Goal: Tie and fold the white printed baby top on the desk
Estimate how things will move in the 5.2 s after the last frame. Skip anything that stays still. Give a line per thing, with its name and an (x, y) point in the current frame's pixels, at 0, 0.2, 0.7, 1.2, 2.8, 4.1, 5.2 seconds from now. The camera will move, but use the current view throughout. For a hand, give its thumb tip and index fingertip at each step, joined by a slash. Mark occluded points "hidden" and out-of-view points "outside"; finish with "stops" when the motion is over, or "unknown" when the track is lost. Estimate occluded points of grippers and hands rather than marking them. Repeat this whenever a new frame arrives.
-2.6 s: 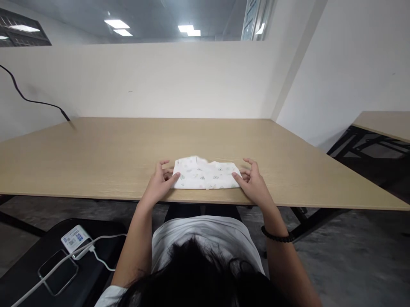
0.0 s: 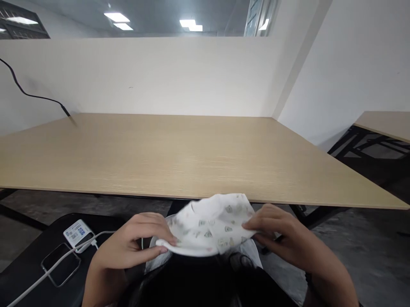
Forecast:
white printed baby top: (208, 225) (206, 258) (208, 265) (206, 257) (230, 225) (230, 252) (217, 240)
left hand: (166, 250)/(179, 246) (166, 277)/(186, 260) (208, 259)/(214, 253) (208, 232)/(206, 242) (212, 227)/(215, 221) (220, 283)/(224, 283) (172, 238)/(176, 218)
right hand: (252, 236)/(242, 232) (253, 277)/(241, 266) (218, 257)/(212, 257) (217, 236)/(215, 238) (246, 193)/(236, 194) (239, 222)/(228, 231) (260, 212)/(257, 212)

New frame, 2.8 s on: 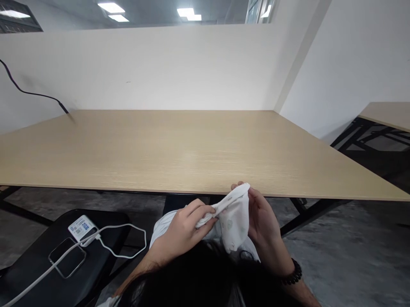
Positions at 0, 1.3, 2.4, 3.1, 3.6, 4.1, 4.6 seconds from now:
white printed baby top: (229, 219) (230, 245) (217, 233) (208, 177) (207, 176) stops
left hand: (212, 221)/(215, 215) (220, 274)/(224, 274) (172, 232)/(176, 213) (180, 146)/(171, 141) (181, 162)/(177, 157) (197, 178)/(191, 161) (190, 172)/(182, 151)
right hand: (246, 187)/(236, 188) (238, 216)/(228, 224) (260, 205)/(257, 205) (233, 143)/(235, 140) (231, 154)/(232, 151) (202, 161)/(200, 162) (182, 155)/(188, 162)

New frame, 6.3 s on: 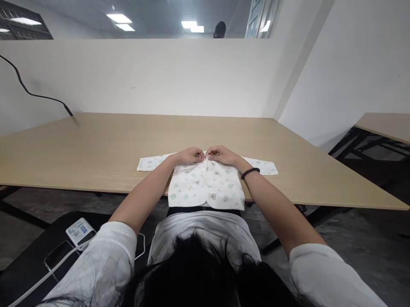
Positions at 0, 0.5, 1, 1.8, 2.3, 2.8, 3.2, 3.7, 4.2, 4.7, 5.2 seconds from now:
left hand: (204, 162)/(202, 162) (205, 162)/(202, 162) (207, 161)/(200, 162) (203, 162)/(199, 162) (202, 163)/(203, 162) (203, 164)/(203, 162) (202, 160)/(203, 159) (199, 171)/(200, 169) (201, 170)/(200, 169) (202, 170)/(198, 168) (204, 167)/(201, 168)
right hand: (207, 159)/(207, 160) (207, 161)/(209, 160) (207, 162)/(208, 162) (208, 161)/(207, 162) (207, 163)/(206, 165) (208, 161)/(209, 161) (208, 158)/(212, 159) (204, 173)/(206, 169) (207, 166)/(208, 168) stops

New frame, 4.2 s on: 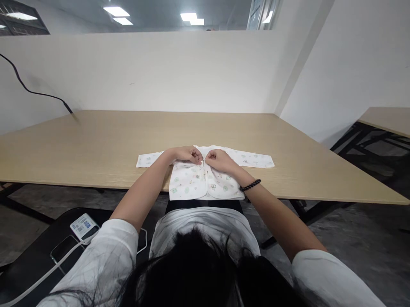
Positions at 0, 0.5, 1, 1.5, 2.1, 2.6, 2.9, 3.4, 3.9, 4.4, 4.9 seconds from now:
left hand: (201, 166)/(200, 165) (202, 166)/(198, 164) (204, 163)/(201, 164) (204, 164)/(200, 161) (202, 176)/(205, 177) stops
right hand: (207, 162)/(208, 165) (205, 165)/(205, 164) (205, 163)/(207, 165) (208, 161)/(210, 161) (216, 182)/(214, 183) (212, 177)/(209, 175) (212, 178)/(209, 177) (209, 177)/(209, 176) (209, 176)/(207, 177) (209, 176)/(208, 178) (211, 175)/(211, 171)

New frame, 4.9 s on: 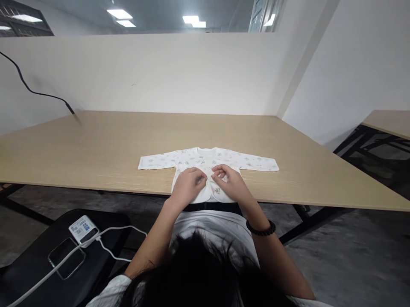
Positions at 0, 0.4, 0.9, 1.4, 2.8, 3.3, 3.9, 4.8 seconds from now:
left hand: (204, 180)/(207, 181) (209, 202)/(208, 194) (209, 211)/(214, 198) (147, 161)/(139, 162) (142, 169)/(135, 176) (184, 154)/(178, 149) (160, 146)/(148, 145) (156, 146)/(143, 146)
right hand: (213, 179)/(212, 175) (221, 198)/(219, 195) (219, 203)/(219, 205) (266, 164)/(270, 161) (296, 180)/(302, 187) (226, 172)/(229, 158) (234, 179)/(233, 183) (230, 192)/(231, 178)

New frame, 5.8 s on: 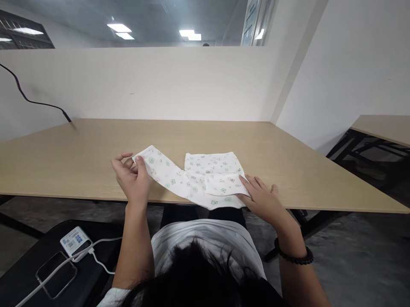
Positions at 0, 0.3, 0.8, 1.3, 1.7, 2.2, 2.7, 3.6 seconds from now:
white printed baby top: (208, 180) (206, 180) (201, 176) (199, 178) (201, 183) (205, 189) (205, 172) (206, 172)
left hand: (144, 155)/(130, 156) (139, 153)/(127, 156) (214, 202)/(212, 182) (186, 203)/(181, 180) (183, 209)/(175, 177) (169, 203)/(184, 191) (175, 169)/(169, 183) (180, 175)/(185, 162)
right hand: (239, 191)/(239, 179) (218, 195)/(229, 173) (224, 178)/(224, 172) (215, 186)/(216, 186) (221, 213)/(218, 180) (247, 203)/(227, 189) (236, 174)/(236, 177) (236, 177)/(233, 172)

